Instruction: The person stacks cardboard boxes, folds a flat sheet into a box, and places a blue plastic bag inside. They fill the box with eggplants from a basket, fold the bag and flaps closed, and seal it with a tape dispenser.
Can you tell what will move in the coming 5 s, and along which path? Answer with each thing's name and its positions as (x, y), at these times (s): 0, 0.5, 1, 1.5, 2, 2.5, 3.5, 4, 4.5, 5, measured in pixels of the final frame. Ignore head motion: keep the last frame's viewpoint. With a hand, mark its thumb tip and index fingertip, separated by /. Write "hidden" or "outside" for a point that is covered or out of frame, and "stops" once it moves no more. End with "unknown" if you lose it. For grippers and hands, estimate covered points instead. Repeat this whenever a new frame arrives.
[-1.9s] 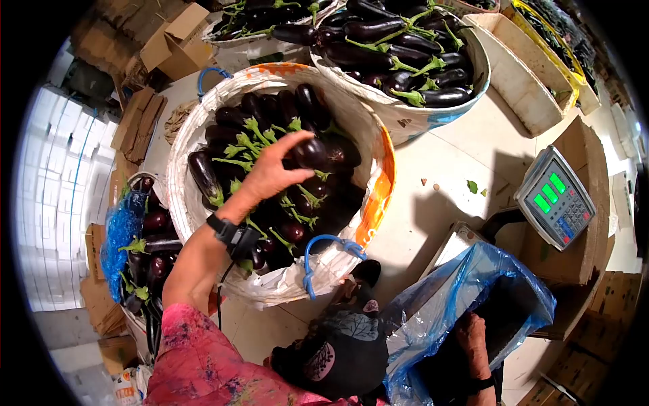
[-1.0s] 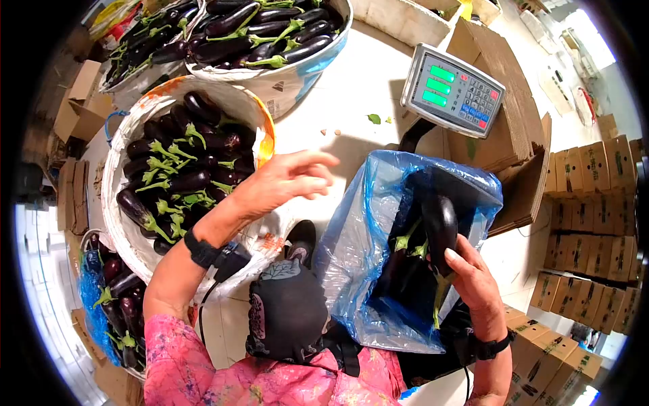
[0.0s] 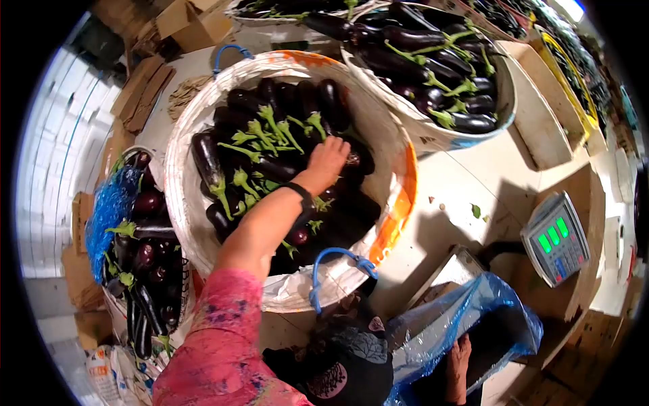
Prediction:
reddish-purple eggplant: (352, 158) (364, 173) (319, 192) (250, 172) (209, 121) (214, 115) (217, 115) (355, 92) (462, 75) (460, 76)
left hand: (338, 159)/(347, 145) (359, 191)/(357, 160) (310, 184)/(336, 175) (254, 167)/(257, 158) (215, 132)/(199, 113) (216, 135)/(205, 108) (215, 143)/(201, 119) (341, 119)/(333, 98) (460, 82)/(450, 80) (457, 82)/(449, 89)

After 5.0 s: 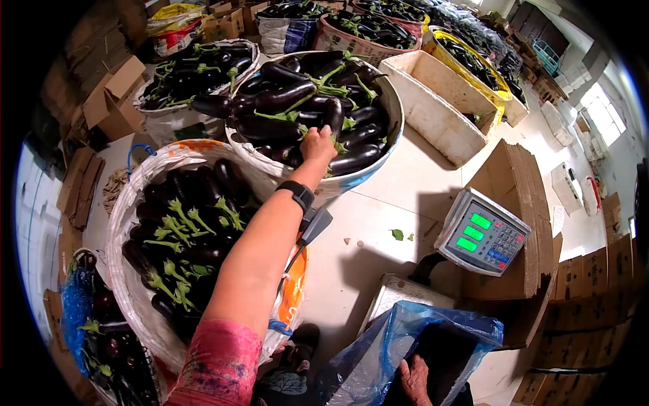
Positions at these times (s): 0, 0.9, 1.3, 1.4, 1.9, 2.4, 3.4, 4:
large glossy dark eggplant: (138, 259) (138, 259) (137, 260) (136, 260) (154, 231) (214, 185) (315, 113) (315, 113)
left hand: (328, 127)/(324, 136) (198, 176)/(194, 161) (156, 266)/(144, 270) (155, 264)/(147, 268) (151, 260)/(168, 245) (195, 208)/(221, 203) (266, 136)/(267, 141) (260, 266)/(275, 253)

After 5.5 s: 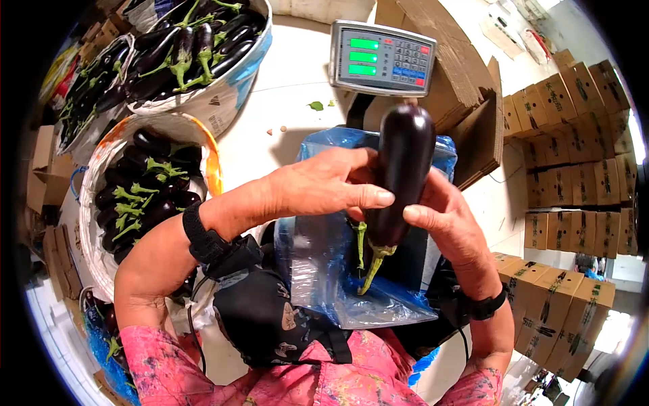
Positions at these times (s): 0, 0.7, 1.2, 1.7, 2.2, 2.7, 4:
thick dark purple eggplant: (400, 173) (381, 206) (372, 208) hidden hidden hidden (374, 205)
left hand: (386, 204)/(394, 179) (315, 167)/(316, 159) (307, 182)/(312, 174) (288, 188)/(296, 180) (186, 248)/(198, 230) (213, 213)/(210, 196) (343, 174)/(337, 188)
right hand: (405, 213)/(395, 167) (376, 210)/(385, 201) (374, 199)/(370, 198) (375, 200)/(379, 206) (377, 203)/(381, 208) (369, 207)/(387, 200) (371, 222)/(386, 203)

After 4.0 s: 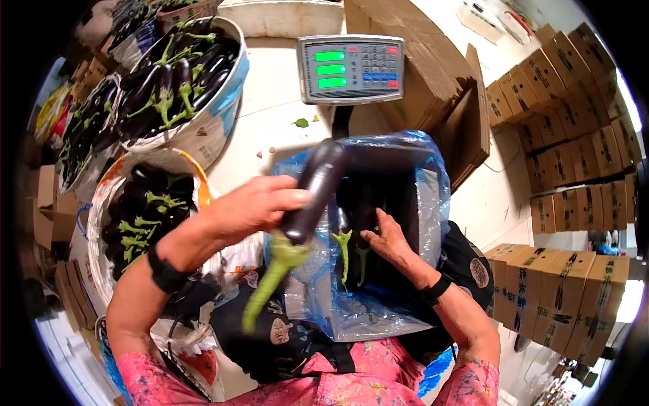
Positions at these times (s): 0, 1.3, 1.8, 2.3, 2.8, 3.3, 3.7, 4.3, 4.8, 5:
long purple eggplant: (312, 193) (413, 207) (385, 294) (426, 243) (398, 212) hidden hidden hidden hidden hidden
plump dark purple eggplant: hidden hidden hidden hidden hidden hidden hidden (139, 297) (115, 274) (146, 258)
left hand: (307, 193)/(307, 206) (367, 232)/(368, 220) (361, 228)/(370, 215) (357, 231)/(370, 214) (356, 230)/(367, 215) (351, 232)/(358, 220) (157, 240)/(158, 225) (154, 283)/(151, 269) (126, 267)/(127, 263) (81, 254)/(86, 245)
right hand: (362, 232)/(376, 211) (402, 252)/(413, 203) (391, 285)/(398, 254) (417, 285)/(404, 234) (390, 229)/(406, 212) (383, 218)/(384, 210) (374, 268)/(367, 249) (356, 279)/(352, 262) (364, 280)/(360, 261) (360, 278)/(358, 258)

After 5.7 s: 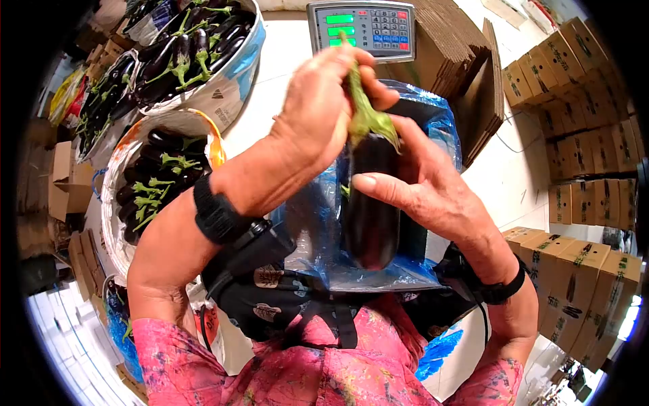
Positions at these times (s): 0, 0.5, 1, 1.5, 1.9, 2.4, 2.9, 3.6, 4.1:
plump dark purple eggplant: (372, 201) (395, 210) (395, 207) (402, 218) stops
glossy purple eggplant with curved stem: hidden hidden (153, 250) (128, 232) (168, 182) (372, 216) (372, 224) (377, 228) (377, 228)
left hand: (352, 54)/(370, 65) (188, 154)/(196, 152) (171, 240)/(172, 228) (139, 225)/(138, 220) (115, 179)/(123, 164) (377, 150)/(375, 140) (376, 174)/(361, 159) (262, 129)/(274, 124) (186, 175)/(193, 171)
right hand: (363, 187)/(371, 131) (392, 200)/(402, 164) (401, 201)/(404, 165) (403, 203)/(401, 165) (401, 203)/(398, 165) (400, 204)/(401, 168) (402, 207)/(400, 172) (428, 185)/(425, 168) (414, 193)/(411, 179)

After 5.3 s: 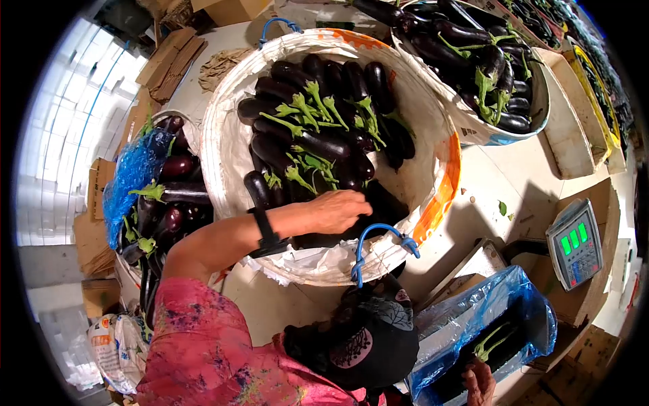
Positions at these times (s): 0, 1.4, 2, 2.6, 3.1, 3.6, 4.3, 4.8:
purple eggplant with long green stem: hidden (511, 277) outside (461, 373) (470, 378) (463, 373) (444, 363) (461, 372)
small green leaf: (318, 165) (501, 205) outside (447, 378) (448, 377) (458, 381) (510, 405) (510, 405)
left hand: (352, 218)/(366, 212) (495, 276)/(535, 247) (529, 394)/(538, 365) (485, 358)/(492, 336) (499, 355)/(495, 343) (490, 350)/(487, 335) (458, 355)/(485, 346) (529, 289)/(537, 271)
right hand: (471, 374)/(474, 363) (486, 389)/(491, 361) outside/(494, 381) (467, 375)/(471, 367) (451, 380)/(460, 366) (462, 386)/(461, 385) outside outside

